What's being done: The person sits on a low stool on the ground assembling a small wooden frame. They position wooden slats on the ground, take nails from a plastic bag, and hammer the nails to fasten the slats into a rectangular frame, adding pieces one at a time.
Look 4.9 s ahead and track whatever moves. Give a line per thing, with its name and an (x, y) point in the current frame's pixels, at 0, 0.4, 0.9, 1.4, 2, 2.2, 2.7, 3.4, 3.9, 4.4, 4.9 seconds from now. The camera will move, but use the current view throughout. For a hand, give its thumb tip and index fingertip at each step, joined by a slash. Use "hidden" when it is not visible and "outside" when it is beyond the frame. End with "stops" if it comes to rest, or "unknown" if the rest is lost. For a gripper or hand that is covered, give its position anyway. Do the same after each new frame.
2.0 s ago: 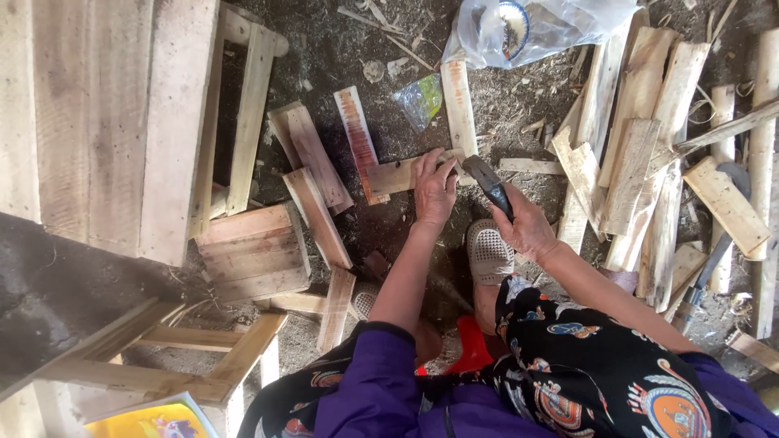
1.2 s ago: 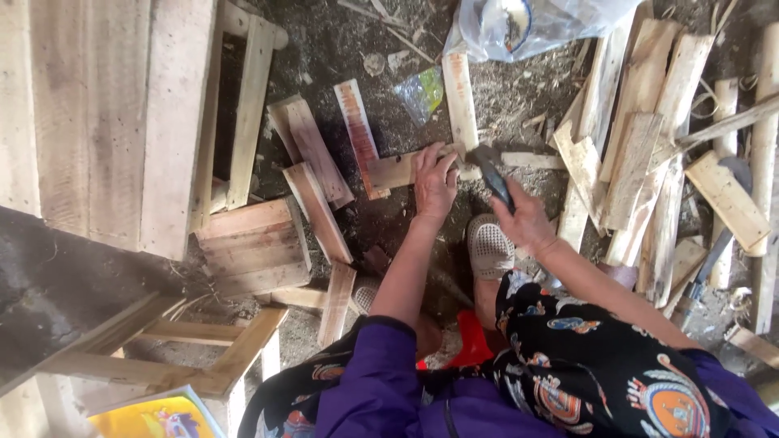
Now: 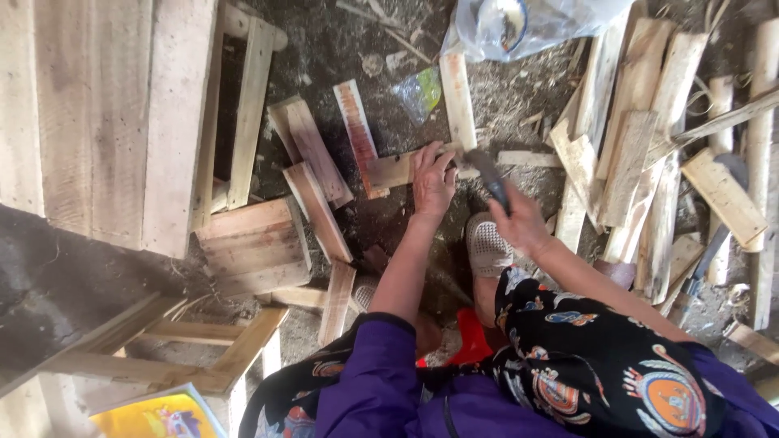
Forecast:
claw hammer with dark handle: (495, 190) (490, 191) (499, 191) (497, 192) (491, 190) (497, 187) (496, 190) (490, 196) (523, 180) (530, 188) (534, 201)
left hand: (457, 171)/(454, 153) (456, 172)/(454, 152) (456, 170)/(453, 150) (455, 169)/(452, 149) (456, 169)/(453, 147) (456, 170)/(453, 148) (455, 171)/(452, 149) (455, 169)/(453, 146) (450, 179)/(444, 142) (431, 181)/(428, 143) (422, 179)/(422, 143)
right hand: (488, 198)/(489, 185) (481, 199)/(486, 181) (488, 198)/(494, 181) (482, 191)/(486, 175) (481, 198)/(487, 183) (487, 196)/(494, 183) (483, 198)/(491, 189) (483, 196)/(493, 191) (514, 183)/(527, 171) (521, 188)/(532, 173) (523, 190)/(533, 172)

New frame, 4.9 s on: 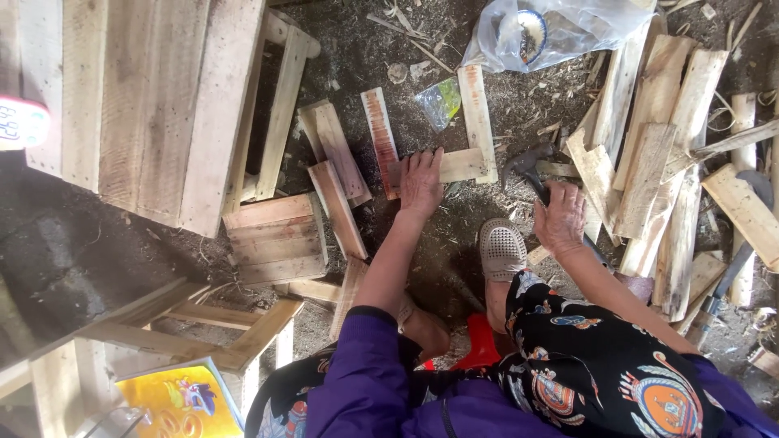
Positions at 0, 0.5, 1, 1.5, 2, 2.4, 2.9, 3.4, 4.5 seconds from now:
U-shaped frame of wooden slats: (438, 168) (438, 167) (435, 165) (431, 160) (420, 153) (409, 126) (401, 124) (366, 118) (280, 122)
left hand: (437, 183)/(439, 149) (423, 188)/(423, 148) (405, 193)/(380, 155) (396, 185)/(370, 146) (377, 166)/(374, 162) (360, 145)/(355, 159) (363, 169)/(361, 153) (337, 165)/(332, 155) (273, 176)/(271, 176)
right hand: (536, 200)/(546, 182) (487, 154)/(490, 138) (477, 144)/(491, 127) (479, 131)/(489, 136) (471, 123)/(473, 127) (478, 97)/(465, 110) (477, 87)/(460, 99) (465, 118)/(458, 115) (467, 171)/(466, 164)

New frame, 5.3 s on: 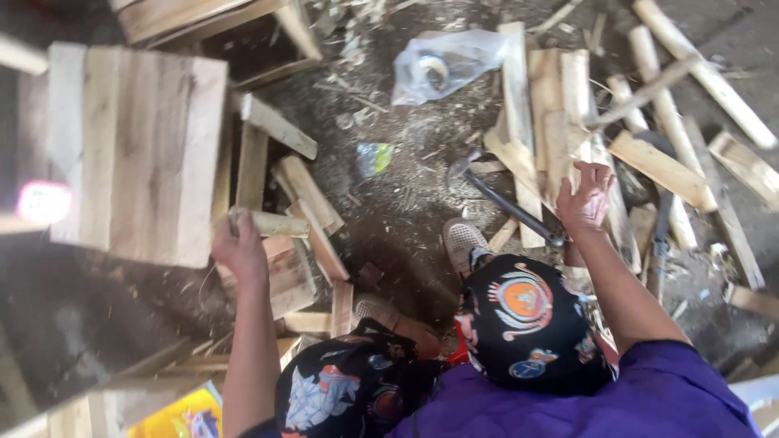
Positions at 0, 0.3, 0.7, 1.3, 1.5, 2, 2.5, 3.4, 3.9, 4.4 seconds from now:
U-shaped frame of wooden slats: (252, 168) (287, 162) (324, 173) (330, 173) (332, 173) (364, 193) (366, 210) (357, 200) (351, 183) (377, 201)
long pale wooden plank: (579, 140) (579, 140) (560, 163) (570, 179) (607, 196) (601, 173) (351, 141) (519, 70) (633, 141) (590, 157)
left hand: (249, 210)/(247, 221) (276, 210)/(278, 216) (304, 215)/(293, 205) (319, 205)/(311, 191) (316, 201)/(316, 189) (332, 218)/(340, 205) (333, 227)/(335, 221) (326, 229)/(324, 213) (322, 222)/(317, 207) (344, 234)/(346, 218)
right hand: (562, 181)/(573, 166) (558, 189)/(576, 179) (555, 202)/(566, 199) (571, 219)/(583, 219) (614, 224)/(626, 211) (606, 185)/(576, 160) (322, 188)/(324, 171) (481, 120)/(459, 106) (639, 175)/(628, 162) (575, 200)/(583, 192)

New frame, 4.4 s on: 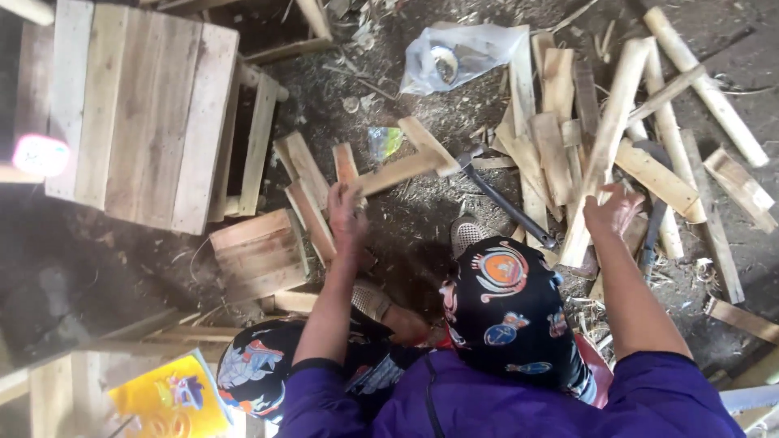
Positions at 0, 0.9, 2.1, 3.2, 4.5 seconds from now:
U-shaped frame of wooden slats: (392, 174) (397, 194) (392, 188) (390, 193) (398, 194)
long pale wooden plank: (605, 152) (609, 135) stops
left hand: (356, 203)/(360, 187) (377, 222)/(358, 192) (368, 201)/(349, 177) (349, 176)/(335, 174) (370, 190)/(340, 176)
right hand: (586, 193)/(595, 185) (411, 151)/(425, 135) (435, 156)/(435, 136) (409, 153)/(426, 132) (467, 177)/(470, 166)

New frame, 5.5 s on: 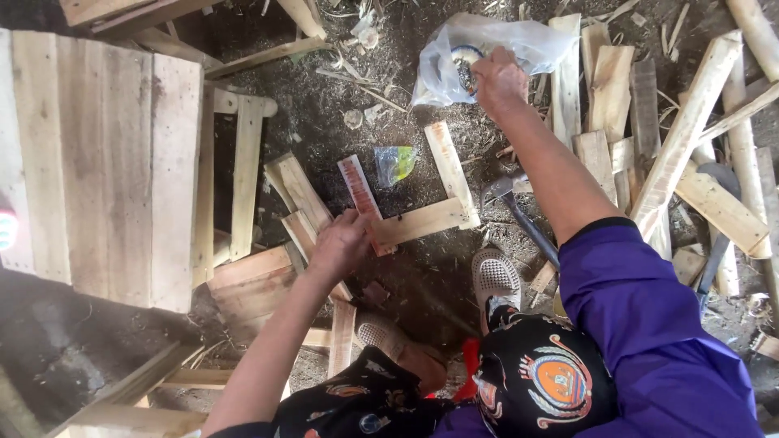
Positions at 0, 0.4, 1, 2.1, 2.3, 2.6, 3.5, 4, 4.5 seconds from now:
clear plastic bag with bowl of nails: (484, 58) (488, 55) (486, 61) (479, 67) (474, 67) (481, 74) stops
left hand: (366, 234)/(371, 216) (367, 222)/(376, 203) (437, 114)/(466, 77) (426, 134)/(445, 102) (427, 133)/(447, 101) (425, 130)/(441, 104) stops
right hand: (485, 69)/(473, 74) (477, 67)/(472, 54) (500, 77)/(498, 75) (486, 54)/(478, 60) (468, 63)/(459, 67) (476, 59)/(472, 61) (480, 53)/(473, 59) (468, 59)/(465, 61) (471, 59)/(473, 57)

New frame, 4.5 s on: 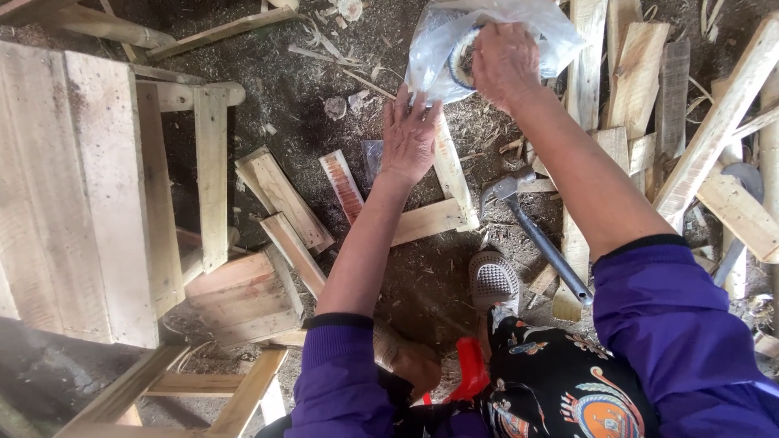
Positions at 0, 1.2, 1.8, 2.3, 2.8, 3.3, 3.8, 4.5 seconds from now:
small metal nail: hidden (479, 61) (456, 165) (447, 214) (453, 215) stops
left hand: (426, 135)/(444, 103) (459, 70)/(461, 74) (446, 165)/(450, 162) (443, 220)/(446, 220) (454, 221)/(452, 214) (452, 216)/(450, 209) stops
right hand: (479, 49)/(481, 46) (488, 60)/(487, 61) (464, 163)/(466, 171) (455, 215)/(458, 219) (456, 214)/(463, 216) (454, 211)/(459, 213) (455, 211)/(460, 212) (524, 237)/(537, 226)

